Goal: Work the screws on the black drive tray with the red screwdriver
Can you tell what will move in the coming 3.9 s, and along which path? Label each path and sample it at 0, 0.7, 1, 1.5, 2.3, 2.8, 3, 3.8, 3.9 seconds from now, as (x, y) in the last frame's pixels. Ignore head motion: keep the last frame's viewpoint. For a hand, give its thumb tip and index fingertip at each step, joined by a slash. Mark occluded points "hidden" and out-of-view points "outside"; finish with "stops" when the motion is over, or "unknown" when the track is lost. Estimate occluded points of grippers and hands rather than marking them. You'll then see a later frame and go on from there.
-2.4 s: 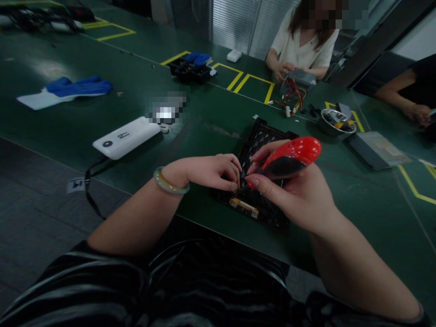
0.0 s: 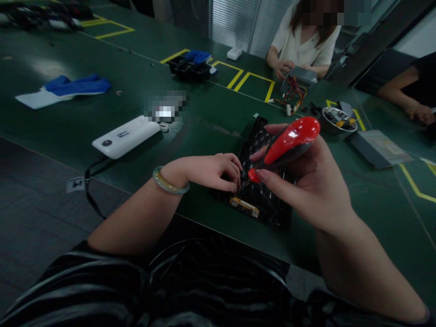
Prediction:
red and black screwdriver: (279, 153) (279, 157) (281, 165) (280, 156) (290, 153) (302, 146) (294, 147) (291, 140) (292, 139)
left hand: (236, 190)/(234, 192) (236, 189)/(235, 193) (236, 190)/(235, 194) (237, 190)/(235, 195) (237, 190)/(238, 195) (247, 175)/(246, 175) (248, 181)/(245, 179) (254, 182)/(252, 175) (253, 183)/(253, 178)
right hand: (257, 180)/(269, 131) (258, 179)/(266, 132) (252, 192)/(264, 137) (257, 180)/(276, 112) (268, 176)/(290, 106) (284, 162)/(288, 140) (282, 161)/(286, 142) (284, 158)/(287, 143) (284, 157)/(287, 142)

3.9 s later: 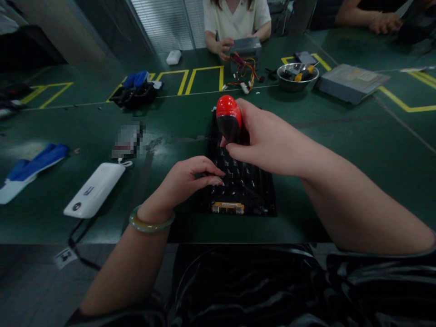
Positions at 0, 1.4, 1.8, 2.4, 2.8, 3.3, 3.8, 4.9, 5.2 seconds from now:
red and black screwdriver: (228, 125) (224, 131) (225, 131) (271, 91) (264, 164) (268, 164) (272, 163) (246, 162) (258, 155)
left hand: (222, 182)/(223, 176) (237, 198)/(243, 193) (241, 198)/(244, 192) (242, 198)/(246, 193) (239, 196)/(246, 191) (239, 196)/(246, 192) (239, 196)/(247, 193) (237, 203)/(243, 196) (237, 206)/(245, 197)
right hand: (232, 146)/(225, 131) (230, 150)/(224, 129) (229, 148)/(224, 129) (251, 129)/(250, 88) (249, 189)/(244, 167) (252, 191)/(248, 158) (252, 191)/(251, 160) (235, 186)/(225, 145) (247, 170)/(240, 121)

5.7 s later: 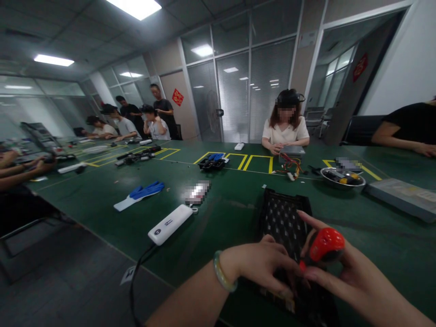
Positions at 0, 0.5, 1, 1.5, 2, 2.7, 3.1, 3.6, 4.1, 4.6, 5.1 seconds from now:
red and black screwdriver: (320, 252) (326, 244) (355, 231) (360, 229) (359, 232) (365, 233) (354, 232) (328, 235) (328, 234) (328, 237) (332, 243)
left hand: (296, 305)/(300, 286) (298, 306)/(302, 288) (299, 304)/(316, 281) (300, 302)/(321, 273) (299, 299)/(319, 270) (299, 302)/(299, 281) (294, 294)/(293, 294) (293, 292)/(292, 293) (291, 284)/(291, 290) (289, 281)/(287, 288) (288, 281)/(286, 286)
right hand: (305, 265)/(301, 218) (313, 252)/(320, 204) (336, 232)/(354, 192) (338, 229)/(363, 193) (340, 231)/(365, 193) (347, 231)/(381, 193) (325, 233)/(354, 197) (314, 239)/(321, 202) (313, 238)/(319, 204) (313, 241)/(316, 204) (316, 246)/(321, 210)

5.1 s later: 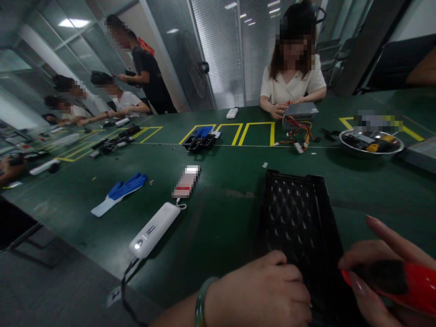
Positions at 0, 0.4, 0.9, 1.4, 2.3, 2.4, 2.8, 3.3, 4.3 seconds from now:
red and black screwdriver: (385, 280) (388, 280) (385, 271) outside (384, 308) (369, 301) (391, 317) outside outside
left hand: (305, 315)/(300, 316) (312, 324)/(298, 314) (309, 325)/outside (297, 310)/outside (298, 313)/(305, 323) (298, 312)/(307, 324) (299, 314)/(306, 324) (299, 315)/(304, 323) (301, 317)/(307, 324)
right hand: (351, 273)/(364, 221) (352, 274)/(363, 218) (347, 278)/(370, 224) outside unknown

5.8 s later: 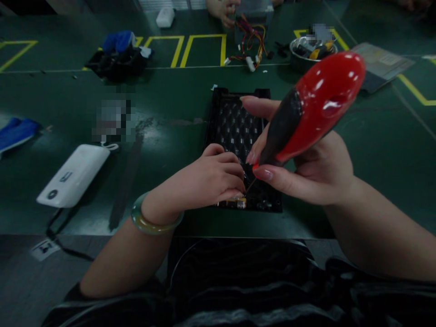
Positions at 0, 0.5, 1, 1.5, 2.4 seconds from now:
red and black screwdriver: (290, 124) (287, 128) (292, 125) (285, 118) (277, 111)
left hand: (246, 195)/(243, 189) (244, 192)/(241, 189) (242, 191)/(241, 190) (241, 194)/(241, 197) (241, 193)/(241, 198)
right hand: (258, 177)/(260, 165) (257, 180)/(260, 172) (260, 178)/(260, 166) (253, 172)/(252, 128) (253, 152)/(253, 103)

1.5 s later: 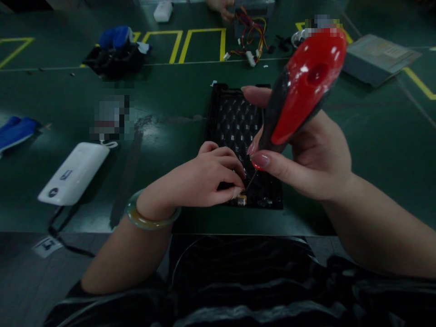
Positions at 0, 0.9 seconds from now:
red and black screwdriver: (287, 111) (279, 103)
right hand: (253, 168)/(252, 122) (254, 147)/(254, 95)

